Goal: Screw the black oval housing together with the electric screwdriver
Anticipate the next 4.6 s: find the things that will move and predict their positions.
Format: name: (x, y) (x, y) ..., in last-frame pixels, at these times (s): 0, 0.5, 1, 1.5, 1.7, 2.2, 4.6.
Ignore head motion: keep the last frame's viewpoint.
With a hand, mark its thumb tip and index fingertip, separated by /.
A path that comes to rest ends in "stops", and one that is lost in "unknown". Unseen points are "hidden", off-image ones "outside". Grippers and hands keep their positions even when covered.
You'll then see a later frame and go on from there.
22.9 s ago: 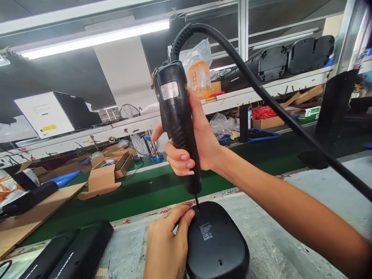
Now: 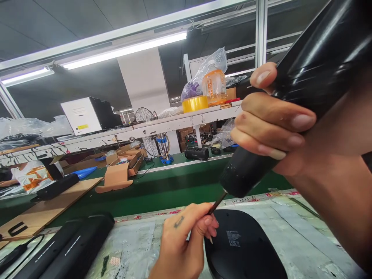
black electric screwdriver: hidden hidden hidden (257, 107) (243, 114) (219, 124) (282, 120)
black oval housing: (243, 248) (243, 248) (243, 248) (243, 248) (239, 235) (236, 230) (247, 238)
left hand: (205, 218)/(220, 208) (215, 230)/(223, 228) (206, 215)/(210, 204) (202, 207)/(207, 211) (213, 217)/(211, 218) (213, 211)/(206, 216) (243, 231)/(237, 223)

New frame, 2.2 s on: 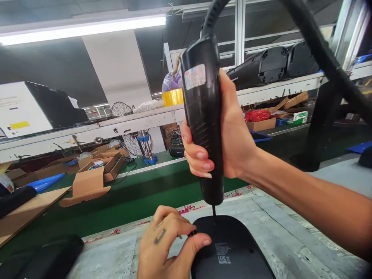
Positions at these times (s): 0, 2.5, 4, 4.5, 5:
black electric screwdriver: (205, 120) (296, 114) (185, 126) (163, 126) hidden
black oval housing: (229, 251) (241, 259) outside stops
left hand: (201, 228)/(193, 237) (236, 251)/(229, 242) unknown

